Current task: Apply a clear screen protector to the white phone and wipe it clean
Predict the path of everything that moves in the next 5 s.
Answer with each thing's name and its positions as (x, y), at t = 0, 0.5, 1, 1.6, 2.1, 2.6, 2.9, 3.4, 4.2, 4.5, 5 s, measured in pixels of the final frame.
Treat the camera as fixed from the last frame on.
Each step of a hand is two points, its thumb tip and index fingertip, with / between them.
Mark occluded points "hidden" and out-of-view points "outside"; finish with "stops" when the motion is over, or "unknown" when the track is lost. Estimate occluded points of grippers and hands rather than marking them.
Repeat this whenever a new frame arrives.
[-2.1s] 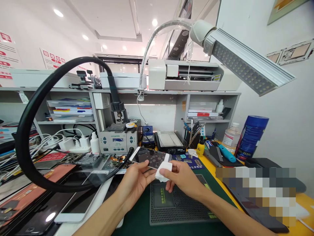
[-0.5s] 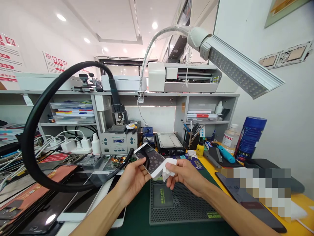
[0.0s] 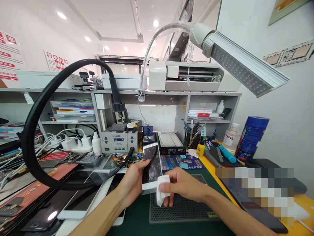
white smartphone: (152, 168) (155, 170) (163, 179) (162, 181) (157, 159) (150, 154) (150, 158) stops
white cleaning cloth: (162, 189) (166, 177) (174, 164) (175, 160) (177, 158) (165, 176) (161, 183) (163, 178) (166, 174) (167, 171) (170, 171)
left hand: (151, 161)/(155, 158) (156, 162)/(159, 160) (164, 170)/(170, 167) (164, 172)/(169, 173) (144, 152)/(153, 157) (147, 156)/(148, 153) (152, 160)/(151, 156) (152, 160)/(152, 157) (152, 160)/(151, 158) (151, 160)/(151, 152) (151, 160)/(152, 153)
right hand: (161, 189)/(159, 195) (164, 173)/(162, 176) (172, 158)/(168, 158) (173, 154)/(170, 161) (175, 152)/(174, 155) (162, 170)/(162, 173) (159, 179)/(159, 183) (162, 172)/(161, 184) (164, 165)/(160, 182) (165, 163)/(162, 175) (169, 163)/(165, 169)

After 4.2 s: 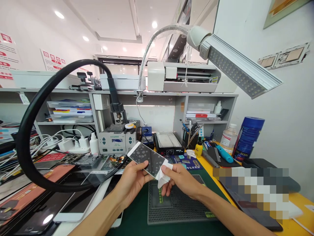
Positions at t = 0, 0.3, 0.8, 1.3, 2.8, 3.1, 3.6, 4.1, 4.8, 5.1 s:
white smartphone: (148, 160) (148, 160) (148, 159) (153, 166) (147, 164) (144, 164) (142, 162) (142, 163) (140, 166) (141, 168)
white cleaning cloth: (164, 174) (165, 172) (169, 171) (163, 194) (163, 185) (158, 185) (157, 177) (160, 174) (193, 180) (197, 184)
left hand: (150, 161)/(149, 158) (149, 161)/(150, 152) (149, 161)/(150, 154) (157, 165)/(156, 157) (140, 153)/(141, 153) (144, 155)/(148, 153) (150, 159)/(151, 152) (149, 159)/(151, 153) (146, 161)/(148, 156) (147, 164)/(150, 157)
right hand: (162, 166)/(158, 182) (163, 163)/(160, 175) (167, 164)/(163, 170) (161, 187)/(161, 190) (161, 177)/(160, 180) (158, 175)/(157, 187) (159, 168)/(157, 182) (161, 164)/(158, 176) (191, 174)/(195, 178) (198, 182)/(206, 182)

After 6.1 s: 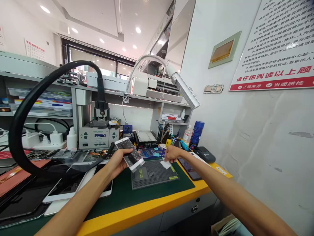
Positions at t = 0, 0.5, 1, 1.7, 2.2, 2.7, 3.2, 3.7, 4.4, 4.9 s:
clear screen film: hidden hidden hidden hidden hidden hidden (127, 158) (130, 155) (134, 154) (138, 151)
left hand: (134, 150)/(134, 147) (135, 151)/(136, 147) (136, 150)/(137, 147) (134, 149)/(135, 146) (131, 148)/(134, 145) (119, 142)/(131, 148) (117, 144)/(133, 150) (120, 144)/(134, 149) (124, 146)/(134, 149) (128, 146)/(137, 149)

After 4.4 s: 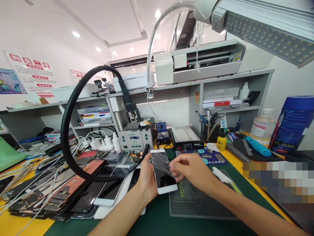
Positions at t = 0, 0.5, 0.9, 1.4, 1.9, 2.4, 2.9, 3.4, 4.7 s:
white smartphone: (163, 171) (165, 172) (166, 173) (182, 185) (179, 188) stops
clear screen film: (165, 168) (170, 163) (185, 150) (191, 135) (192, 142) (172, 150) (168, 155) stops
left hand: (154, 152)/(167, 157) (158, 153)/(171, 158) (158, 154)/(170, 160) (168, 155)/(175, 166) (169, 165)/(166, 162) (159, 146)/(163, 152) (162, 150)/(162, 146) (166, 154)/(166, 145) (167, 156)/(166, 147)
right hand: (173, 166)/(171, 170) (178, 159)/(177, 164) (191, 141)/(189, 146) (206, 128)/(205, 129) (199, 131)/(197, 133) (182, 144)/(177, 142) (175, 167)/(171, 163) (176, 176)/(170, 152) (176, 173)/(170, 152)

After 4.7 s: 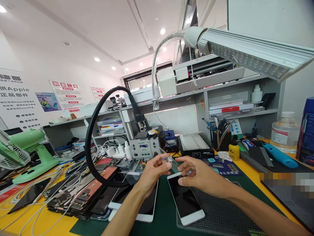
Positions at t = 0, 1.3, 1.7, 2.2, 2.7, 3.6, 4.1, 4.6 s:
clear screen film: (172, 163) (172, 147) (174, 146) (183, 163) (179, 163) stops
clear plastic sleeve: (134, 172) (132, 172) (142, 167) (166, 148) (169, 149) stops
left hand: (170, 164)/(171, 155) (130, 162)/(128, 161) (133, 157)/(133, 155) (162, 154)/(163, 151) (163, 155)/(165, 150) (163, 156)/(166, 151) stops
right hand: (179, 181)/(175, 160) (183, 167)/(183, 151) (183, 169)/(183, 150) (182, 173)/(181, 151) (183, 172)/(177, 155) (182, 173)/(177, 157) stops

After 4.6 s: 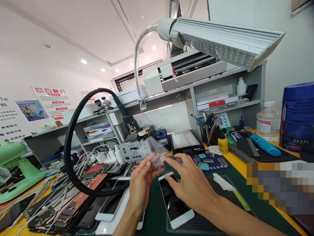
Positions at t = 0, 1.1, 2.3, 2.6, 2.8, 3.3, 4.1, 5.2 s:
clear screen film: (167, 164) (167, 164) (166, 164) (166, 163) (164, 164) hidden hidden (174, 178)
clear plastic sleeve: (155, 151) (155, 153) (156, 150) (156, 148) (154, 147) (143, 148) (156, 149) (167, 159)
left hand: (150, 160)/(155, 154) (156, 161)/(160, 159) (171, 172)/(173, 179) (173, 174)/(174, 181) (172, 173)/(174, 183) (167, 170)/(175, 179) (170, 177)/(179, 191) (172, 182)/(179, 196)
right hand: (171, 175)/(165, 158) (171, 178)/(164, 162) (170, 161)/(168, 166) (170, 158)/(168, 161) (167, 168)/(162, 163) (164, 166)/(158, 171) (166, 173)/(164, 175) (170, 159)/(171, 171)

